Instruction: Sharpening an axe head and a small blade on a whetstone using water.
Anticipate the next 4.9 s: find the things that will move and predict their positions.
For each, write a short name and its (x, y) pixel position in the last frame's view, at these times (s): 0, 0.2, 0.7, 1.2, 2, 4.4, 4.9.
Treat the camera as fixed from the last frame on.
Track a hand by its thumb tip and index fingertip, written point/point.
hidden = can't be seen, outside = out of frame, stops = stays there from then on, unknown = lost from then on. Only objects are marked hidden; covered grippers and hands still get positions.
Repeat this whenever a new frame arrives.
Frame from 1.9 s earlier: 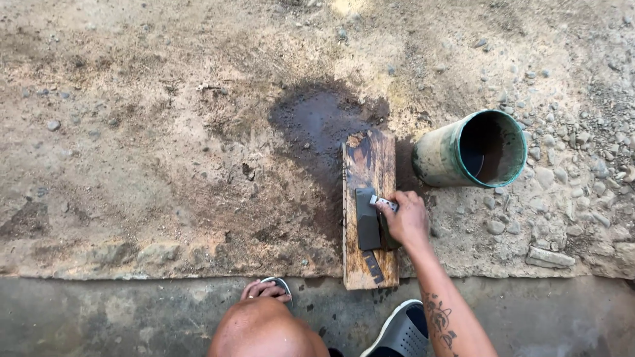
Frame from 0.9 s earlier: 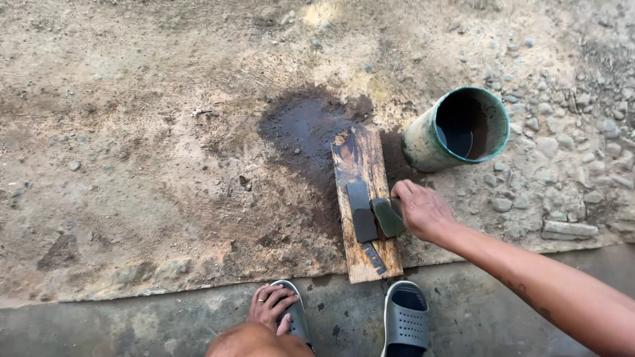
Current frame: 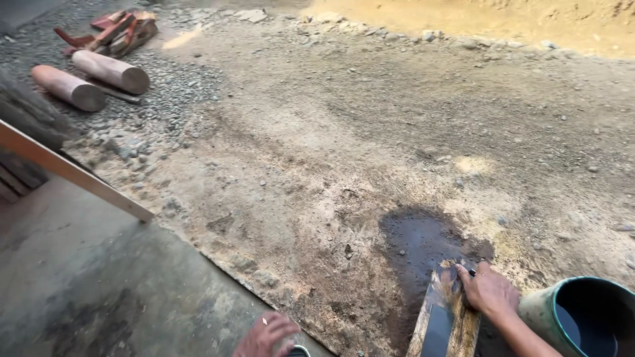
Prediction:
slotted metal blade: hidden hidden hidden (435, 272) (452, 248) stops
wedge-shaped dark whetstone: (465, 273) (464, 262) (454, 271) (462, 269) (478, 265) (479, 243) (479, 243)
small dark whetstone block: (435, 346) (435, 346) (435, 346) (429, 343) (458, 323) (476, 279) (476, 279)
long flat gray whetstone: (440, 323) (440, 323) (440, 323) (440, 323) (425, 332) (446, 288) (446, 288)
left hand: (296, 342)/(298, 330) (289, 290)/(295, 272) (380, 265)/(382, 247) outside/(434, 317) (460, 348)/(465, 296) (304, 183)/(292, 169) (322, 172)/(310, 168)
right hand: (457, 269)/(479, 278) (450, 264)/(472, 273) (460, 263)/(452, 259) (444, 282)/(433, 274) (477, 288)/(474, 283) unknown

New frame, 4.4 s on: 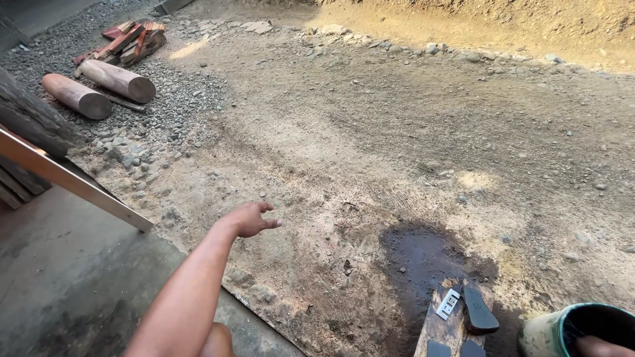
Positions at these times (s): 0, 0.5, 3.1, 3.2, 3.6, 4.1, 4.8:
left hand: (282, 227)/(272, 210) (305, 213)/(294, 207) (377, 240)/(364, 251) (378, 239)/(365, 249) (374, 240)/(364, 253) (367, 240)/(358, 240) (351, 255)/(356, 252)

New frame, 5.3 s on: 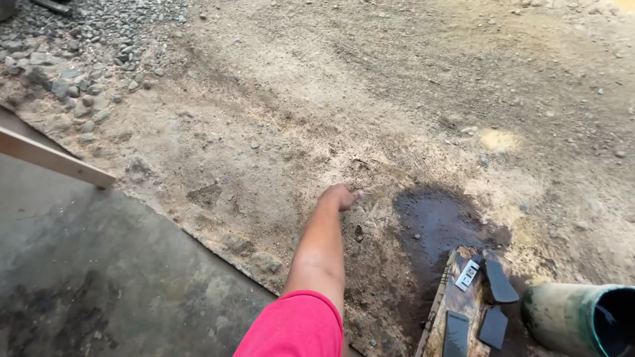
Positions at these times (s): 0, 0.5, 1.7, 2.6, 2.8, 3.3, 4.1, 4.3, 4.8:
slotted metal blade: (468, 349) outside (477, 351) outside outside outside outside outside outside
left hand: (360, 195)/(346, 197) (368, 199)/(352, 203) (382, 209)/(373, 207) (378, 208)/(366, 209) (382, 208)/(372, 211) (383, 209)/(370, 209) (367, 199)/(353, 201) (372, 201)/(358, 201) (375, 203)/(362, 206)

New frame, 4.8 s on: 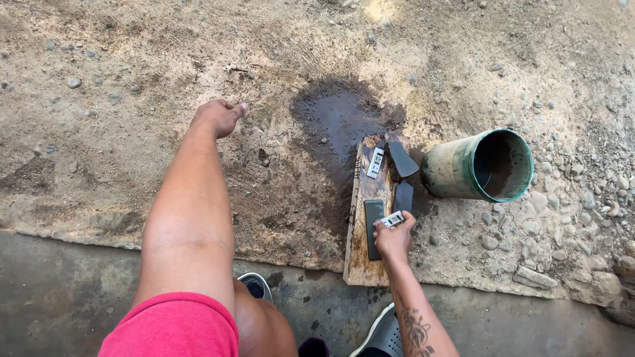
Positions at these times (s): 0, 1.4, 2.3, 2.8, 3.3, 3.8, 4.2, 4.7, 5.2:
slotted metal blade: (390, 220) (377, 233) (384, 211) (382, 237) (383, 236) (381, 232) (382, 226) (377, 239) (384, 209)
left hand: (247, 108)/(235, 116) (254, 111)/(245, 120) (260, 110)/(251, 115) (258, 111)/(248, 115) (257, 115)/(247, 120) (259, 114)/(247, 119) (254, 115)/(244, 122) (259, 115)/(246, 121) (263, 114)/(251, 119)
right hand: (378, 227)/(399, 215) (371, 236)/(390, 219) (379, 218)/(396, 201) (375, 238)/(393, 220) (375, 242)/(395, 224) (377, 236)/(397, 218) (378, 230)/(396, 214) (374, 243)/(391, 229) (377, 219)/(397, 205)

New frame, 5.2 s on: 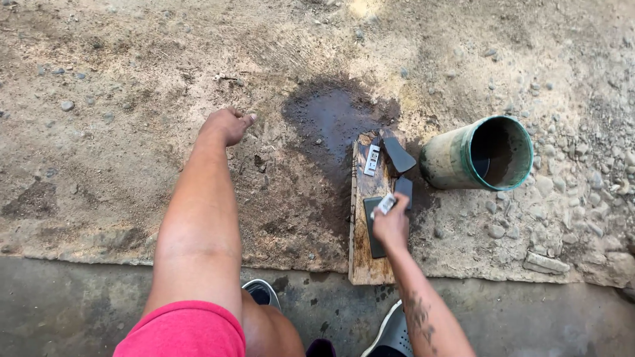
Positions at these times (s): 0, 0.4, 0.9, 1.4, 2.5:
slotted metal blade: (384, 205) (383, 203) (380, 208) (376, 242) (382, 226)
left hand: (255, 120)/(244, 125) (255, 118)/(242, 121) (251, 115)/(242, 120) (242, 121)/(233, 128) (249, 118)/(238, 122)
right hand: (378, 216)/(397, 201) (377, 214)/(397, 200) (376, 214)/(395, 201) (374, 243)/(391, 226) (378, 232)/(394, 215)

